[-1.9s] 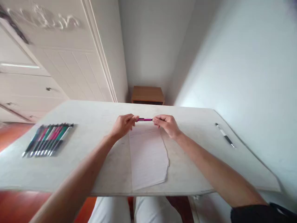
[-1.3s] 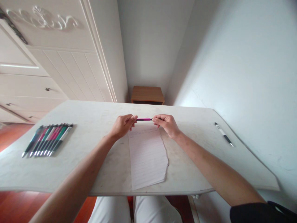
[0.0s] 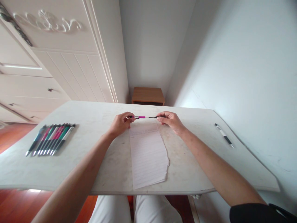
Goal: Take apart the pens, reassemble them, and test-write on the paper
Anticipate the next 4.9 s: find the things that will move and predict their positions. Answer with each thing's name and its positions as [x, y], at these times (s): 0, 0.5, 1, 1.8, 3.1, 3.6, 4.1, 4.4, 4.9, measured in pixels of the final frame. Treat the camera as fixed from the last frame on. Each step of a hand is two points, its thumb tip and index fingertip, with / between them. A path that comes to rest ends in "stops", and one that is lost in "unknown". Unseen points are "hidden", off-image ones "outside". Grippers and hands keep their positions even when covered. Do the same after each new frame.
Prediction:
pink pen barrel: [138, 117] [134, 119] [133, 120] [134, 124] stops
black pen grip section: [159, 117] [160, 117] [160, 118] [159, 118] [161, 118] [167, 118] [164, 120] stops
left hand: [135, 119]/[135, 119] [131, 119]/[131, 118] [127, 118]/[131, 119] [133, 124]/[132, 121] [138, 119]/[139, 120] stops
right hand: [157, 119]/[157, 117] [158, 119]/[158, 117] [158, 119]/[158, 118] [156, 121]/[156, 119] [159, 122]/[158, 118] [165, 121]/[165, 118] [163, 123]/[163, 118] stops

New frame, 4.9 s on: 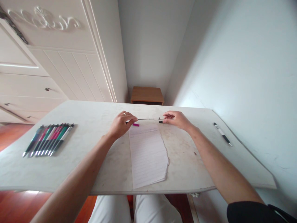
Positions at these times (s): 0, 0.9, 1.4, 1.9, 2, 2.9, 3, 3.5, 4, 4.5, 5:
thin ink refill: [146, 119] [148, 120] [149, 122] [148, 121] [148, 120] [153, 126] stops
left hand: [137, 119]/[138, 121] [138, 120]/[140, 122] [139, 122]/[141, 124] [137, 120]/[139, 122] [138, 121]/[140, 122] [144, 125]/[145, 126] [144, 125]/[145, 126] [130, 116]/[134, 117] [122, 118]/[126, 121] [123, 118]/[127, 120] [127, 118]/[131, 118]
right hand: [162, 122]/[162, 116] [157, 122]/[156, 119] [156, 123]/[155, 122] [163, 120]/[163, 120] [165, 118]/[165, 118] [168, 125]/[166, 125] [167, 125]/[166, 125] [167, 118]/[169, 121] [168, 113]/[172, 120] [167, 114]/[172, 120] [169, 112]/[172, 119]

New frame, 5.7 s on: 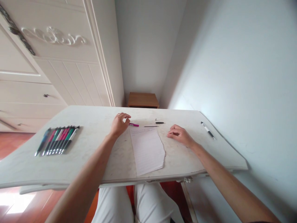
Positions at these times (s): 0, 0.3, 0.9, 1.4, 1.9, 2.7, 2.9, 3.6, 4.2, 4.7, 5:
pink pen barrel: [133, 125] [133, 125] [133, 125] [133, 125] [133, 125] [133, 125] [133, 125] [134, 123] [139, 120] [143, 123] [145, 124]
left hand: [127, 119]/[131, 118] [128, 120]/[131, 119] [132, 122]/[135, 121] [133, 123]/[136, 122] [132, 126]/[138, 122] [144, 126]/[145, 127] [142, 124]/[143, 121] [137, 123]/[138, 124] [141, 121]/[143, 122] [145, 124]/[146, 125] [147, 126]/[148, 126]
right hand: [167, 136]/[168, 136] [165, 126]/[165, 128] [161, 124]/[160, 125] [162, 125]/[161, 126] [164, 124]/[163, 126] [163, 125]/[162, 127] [163, 125]/[162, 126] [151, 129]/[149, 129] [152, 126]/[151, 127] [154, 123]/[154, 124] [153, 124]/[152, 123]

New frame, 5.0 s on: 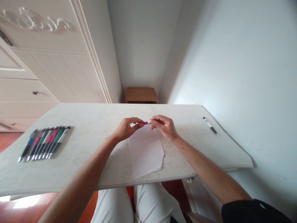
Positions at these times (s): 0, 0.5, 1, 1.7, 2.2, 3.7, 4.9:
pink pen barrel: [142, 123] [142, 123] [139, 121] [130, 122] stops
left hand: [144, 124]/[145, 125] [144, 125]/[145, 125] [141, 122]/[143, 122] [133, 122]/[134, 122] [143, 124]/[144, 122] [140, 121]/[141, 124] [142, 122]/[143, 125]
right hand: [151, 122]/[150, 121] [149, 125]/[147, 124] [155, 118]/[154, 116] [162, 124]/[160, 124] [161, 123]/[160, 124] [160, 121]/[159, 120] [157, 124]/[155, 119]

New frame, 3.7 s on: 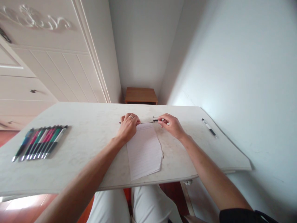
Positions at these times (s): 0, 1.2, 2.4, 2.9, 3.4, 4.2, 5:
pink pen barrel: [129, 123] [129, 123] [129, 123] [129, 122] [128, 123] [131, 118] [137, 122]
left hand: [139, 122]/[139, 124] [141, 122]/[142, 125] [140, 122]/[141, 125] [141, 123]/[142, 125] [127, 125]/[128, 119] [128, 117]/[130, 119] [134, 121]/[135, 122]

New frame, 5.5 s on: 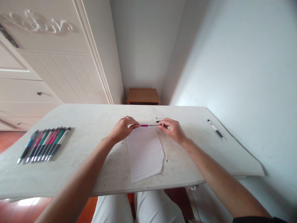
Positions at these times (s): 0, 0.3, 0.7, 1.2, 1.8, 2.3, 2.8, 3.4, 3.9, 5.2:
right hand: [158, 126]/[158, 127] [158, 125]/[158, 127] [158, 127]/[158, 128] [156, 128]/[156, 130] [157, 128]/[157, 130] [156, 128]/[156, 130] [157, 127]/[157, 128] [156, 128]/[156, 126] [165, 120]/[165, 117] [162, 122]/[160, 121]

